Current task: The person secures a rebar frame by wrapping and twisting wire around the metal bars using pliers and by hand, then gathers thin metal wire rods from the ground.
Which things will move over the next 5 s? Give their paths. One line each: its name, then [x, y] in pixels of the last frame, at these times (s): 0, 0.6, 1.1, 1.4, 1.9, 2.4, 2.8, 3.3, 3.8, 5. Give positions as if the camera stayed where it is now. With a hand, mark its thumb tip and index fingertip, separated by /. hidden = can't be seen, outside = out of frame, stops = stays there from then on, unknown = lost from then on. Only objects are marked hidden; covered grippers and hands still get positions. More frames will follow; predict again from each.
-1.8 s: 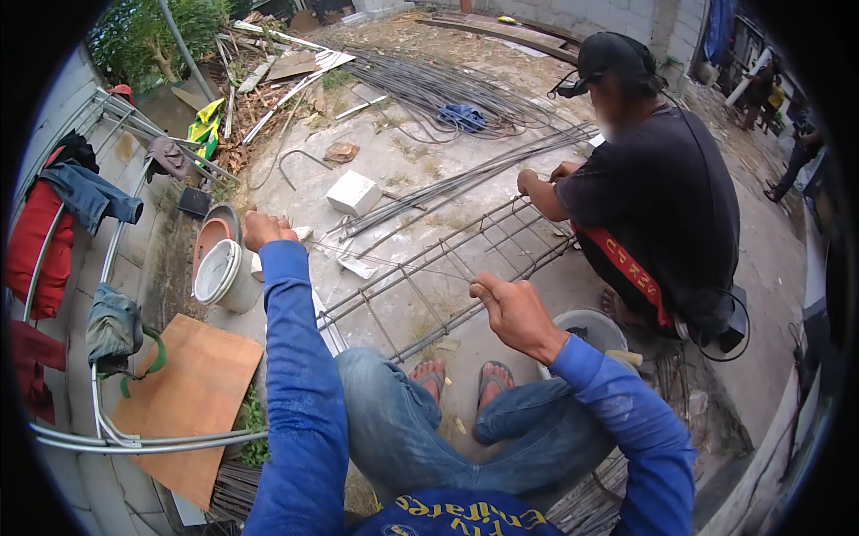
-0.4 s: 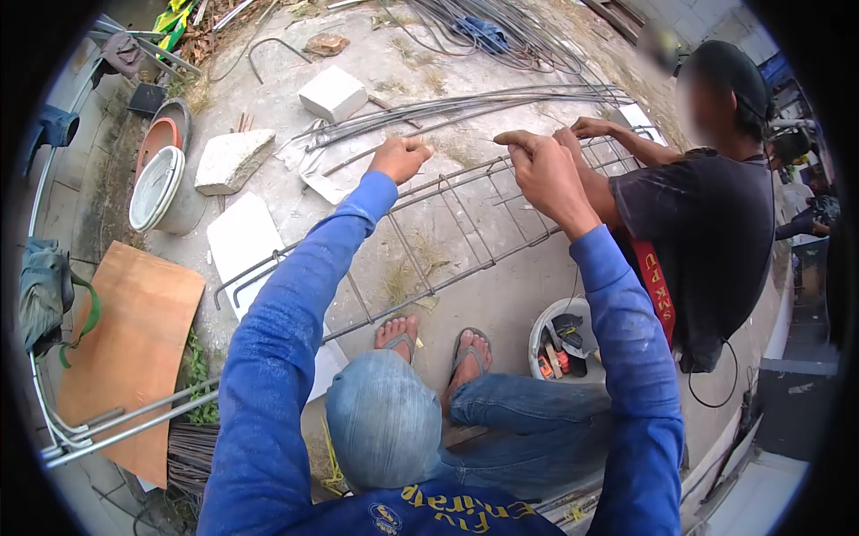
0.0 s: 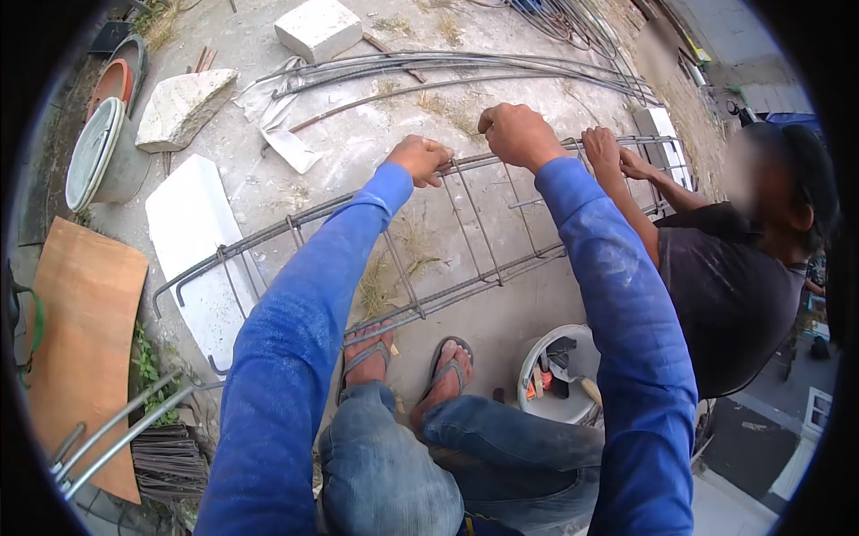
thin tie wire: [463, 145] [466, 152] [462, 160] [471, 149] [460, 156] [460, 160] [459, 161] [459, 162] [455, 163] [452, 172]
left hand: [453, 155]/[448, 162] [446, 170]/[448, 149] [445, 178]/[450, 166] [456, 147]/[452, 162] [453, 159]/[446, 154] [453, 162]/[462, 160] [454, 160]/[461, 161] stops
right hand: [496, 133]/[486, 131] [484, 146]/[488, 142] [475, 163]/[483, 155] [499, 130]/[496, 125] [471, 134]/[470, 136] [462, 145]/[466, 136] [478, 185]/[472, 156] [468, 163]/[476, 158] [458, 155]/[475, 159] [451, 219]/[457, 193]

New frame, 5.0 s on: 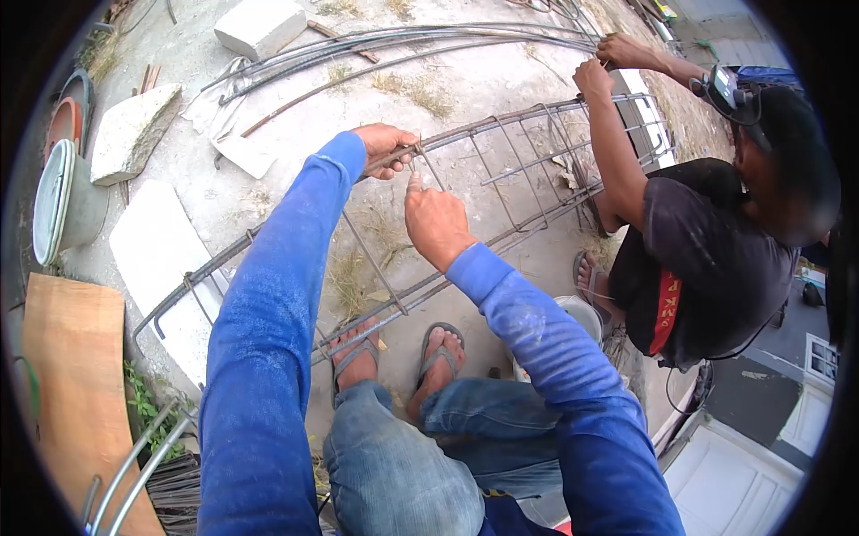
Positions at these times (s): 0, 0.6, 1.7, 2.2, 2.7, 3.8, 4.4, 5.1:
thin tie wire: [415, 154] [407, 153] [389, 109] [418, 140] [411, 141] [412, 122] [411, 115] [413, 129]
dark metal pincer pliers: [494, 375] [494, 375] [494, 375] [494, 375] [494, 375] hidden [655, 385] [441, 86]
left hand: [418, 137]/[419, 151] [421, 135]/[410, 162] [427, 141]/[414, 142] [417, 138]/[411, 135] [410, 137]/[405, 133] [407, 138]/[404, 140] [393, 112]/[388, 113] [381, 116]/[385, 101]
right hand: [420, 205]/[423, 176] [378, 182]/[384, 169] [405, 102]/[413, 115] [443, 118]/[433, 128] [542, 347]/[519, 347] [521, 443]/[526, 438] [669, 414]/[666, 379] [442, 73]/[406, 77]

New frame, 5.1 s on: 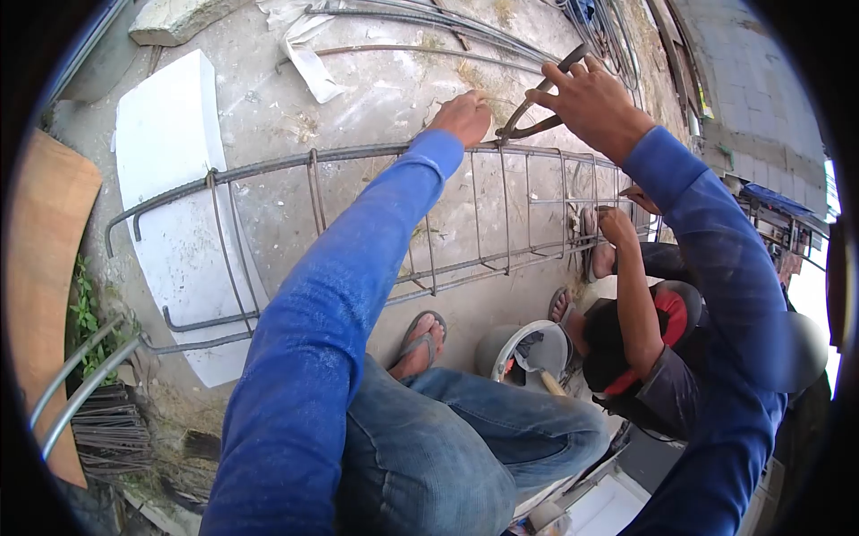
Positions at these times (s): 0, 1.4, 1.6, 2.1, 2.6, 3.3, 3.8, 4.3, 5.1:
dark metal pincer pliers: [540, 107] [533, 126] [532, 125] [553, 133] [539, 121] [552, 137] [550, 136] [544, 129] [519, 48]
left hand: [484, 106]/[486, 93] [471, 138]/[473, 126] [469, 153]/[460, 144] [465, 150]/[459, 141] [465, 150]/[459, 143] [465, 147]/[459, 139] [466, 152]/[460, 145] [466, 149]/[462, 143] [520, 159]/[497, 111]
right hand: [568, 106]/[534, 90] [548, 123]/[577, 114] [549, 122]/[577, 117] [562, 138]/[586, 144] [563, 122]/[570, 95] [594, 160]/[595, 144] [574, 149]/[598, 159] [577, 136]/[572, 107] [564, 133]/[564, 141]

